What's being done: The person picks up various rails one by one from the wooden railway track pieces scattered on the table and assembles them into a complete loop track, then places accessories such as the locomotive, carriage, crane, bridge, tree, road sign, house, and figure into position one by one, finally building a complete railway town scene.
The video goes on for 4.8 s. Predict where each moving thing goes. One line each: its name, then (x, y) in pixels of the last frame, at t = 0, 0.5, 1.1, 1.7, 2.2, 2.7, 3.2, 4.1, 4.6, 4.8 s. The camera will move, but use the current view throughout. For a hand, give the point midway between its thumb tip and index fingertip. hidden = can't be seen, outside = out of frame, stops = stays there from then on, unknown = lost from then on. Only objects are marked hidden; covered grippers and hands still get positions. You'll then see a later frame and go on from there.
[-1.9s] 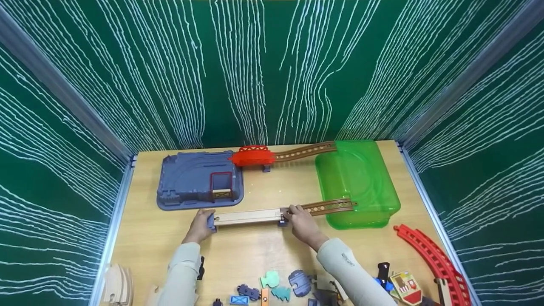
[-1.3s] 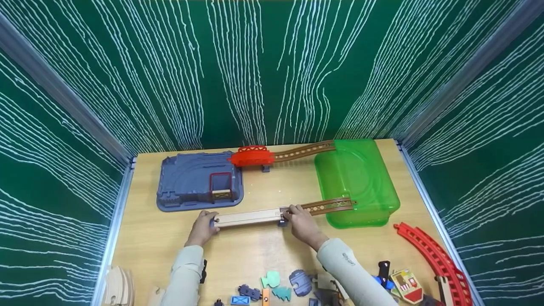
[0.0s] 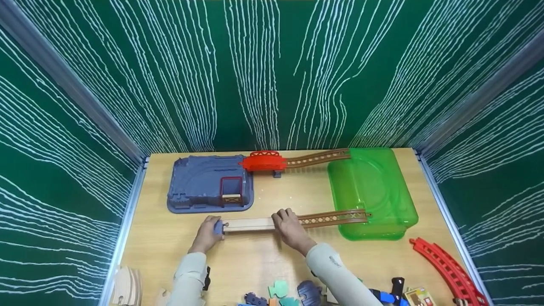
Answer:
blue-gray track support block: (219, 228) (226, 234) (227, 236) (227, 236) (229, 235) stops
left hand: (234, 224) (240, 224) (238, 218) (235, 220) (237, 219) (243, 218) (241, 216) (244, 218) (243, 218) (240, 213)

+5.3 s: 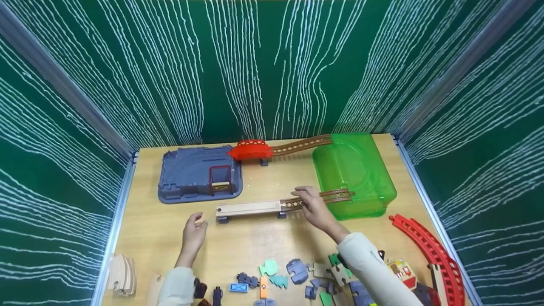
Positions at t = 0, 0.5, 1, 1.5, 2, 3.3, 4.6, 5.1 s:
wooden Y-shaped switch track: hidden (181, 302) (181, 302) (187, 298) (184, 291) (259, 244) (197, 223) (185, 206)
left hand: (215, 215) (219, 258) (182, 289) (196, 296) (193, 284) (271, 233) (209, 224) (195, 210)
right hand: (310, 198) (345, 226) (360, 259) (349, 274) (343, 273) (281, 221) (262, 222) (268, 216)

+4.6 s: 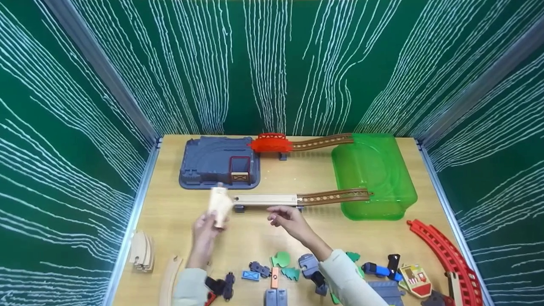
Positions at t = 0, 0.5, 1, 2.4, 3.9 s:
wooden Y-shaped switch track: (220, 205) (209, 192) (253, 218) (189, 185) (191, 181)
left hand: (228, 210) (215, 195) (258, 213) (199, 188) (197, 187)
right hand: (280, 212) (285, 207) (278, 208) (301, 217) (307, 226)

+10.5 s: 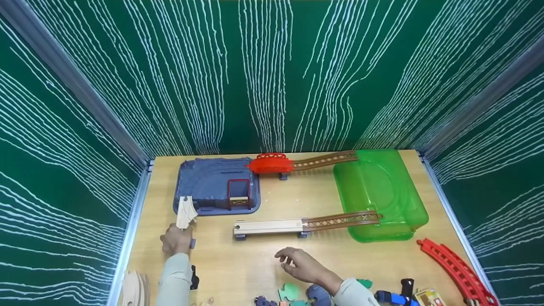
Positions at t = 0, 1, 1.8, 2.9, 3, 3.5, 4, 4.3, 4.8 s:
blue-gray track support block: (191, 243) (192, 238) (191, 235) (191, 234) (191, 235) (192, 233) (190, 234) (184, 231) (182, 231)
right hand: (288, 259) (290, 260) (292, 263) (295, 264) stops

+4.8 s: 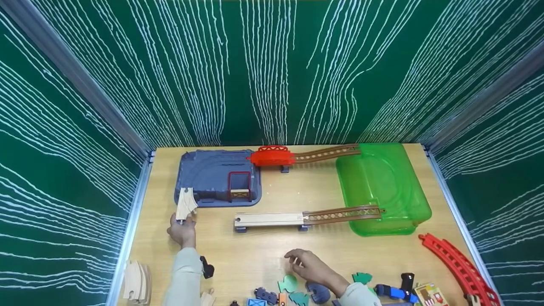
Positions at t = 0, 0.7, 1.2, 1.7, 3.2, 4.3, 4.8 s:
right hand: (297, 259) (302, 261) (303, 261) (303, 261) (213, 205) (202, 202) (202, 202)

